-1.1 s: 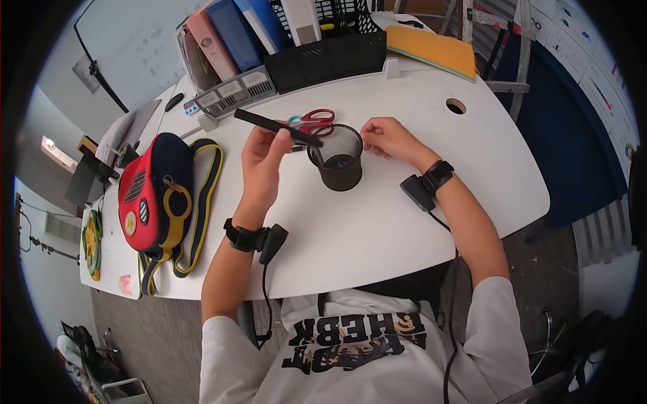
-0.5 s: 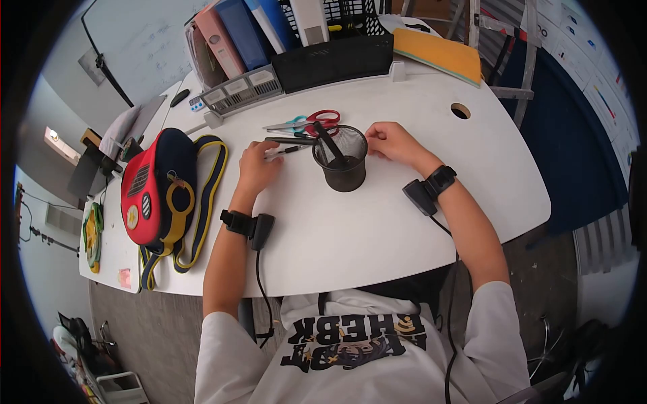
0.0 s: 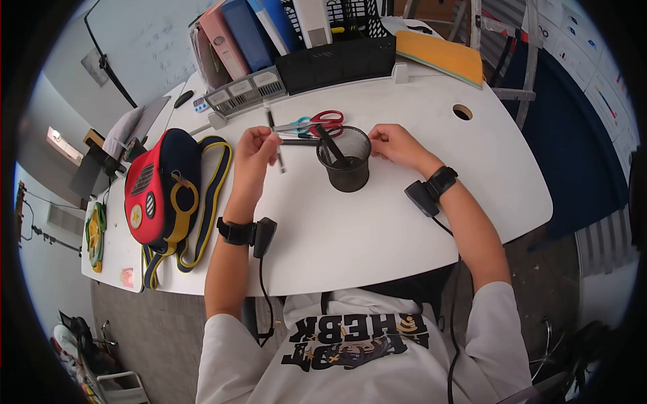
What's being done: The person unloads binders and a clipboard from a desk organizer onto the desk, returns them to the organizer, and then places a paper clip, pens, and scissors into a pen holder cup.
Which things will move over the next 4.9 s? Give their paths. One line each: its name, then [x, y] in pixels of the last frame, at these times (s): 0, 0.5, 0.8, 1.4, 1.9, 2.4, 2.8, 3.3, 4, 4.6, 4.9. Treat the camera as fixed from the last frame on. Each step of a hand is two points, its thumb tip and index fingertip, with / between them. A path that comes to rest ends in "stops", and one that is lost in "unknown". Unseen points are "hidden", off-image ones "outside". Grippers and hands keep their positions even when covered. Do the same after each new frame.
slim black and white pen: [274, 136] [361, 145] [361, 145] [361, 145] [361, 145] [361, 145] [361, 145] [361, 145] [361, 145] [361, 145] hidden
black marker pen: [297, 142] [297, 142] [292, 149] [294, 123] [351, 159] [351, 159] [351, 159] [351, 159] [351, 159] [351, 159] hidden
clear pen with black grip: [304, 135] [304, 135] [304, 135] hidden hidden [298, 138] [302, 149] [328, 149] [349, 142] stops
red-handled scissors: [313, 123] [313, 123] [313, 123] [313, 123] [313, 123] [313, 123] [313, 123] [313, 123] [312, 124] [257, 87] [295, 112]
left hand: [278, 138]/[275, 136] [297, 151]/[291, 132] [281, 157]/[278, 147] [300, 138]/[298, 118] [304, 142]/[302, 129] [292, 151]/[294, 135] [297, 155]/[294, 149] [316, 143]/[315, 136] [289, 144]/[283, 144] [287, 108]/[294, 109] [326, 131]/[324, 123]

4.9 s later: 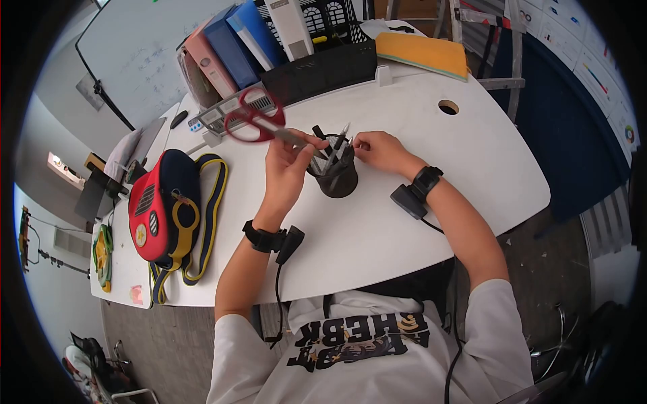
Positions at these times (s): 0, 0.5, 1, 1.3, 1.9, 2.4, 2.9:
red-handled scissors: [275, 127] [340, 152] stops
small turquoise scissors: [285, 139] [285, 139] [284, 165] [283, 159] [289, 145] [290, 139] [323, 155]
left hand: [309, 141]/[307, 133] [296, 136]/[281, 109] [280, 170]/[285, 155] [272, 171]/[268, 164] [283, 147]/[289, 140] [282, 148]/[294, 142] [274, 158]/[277, 126]

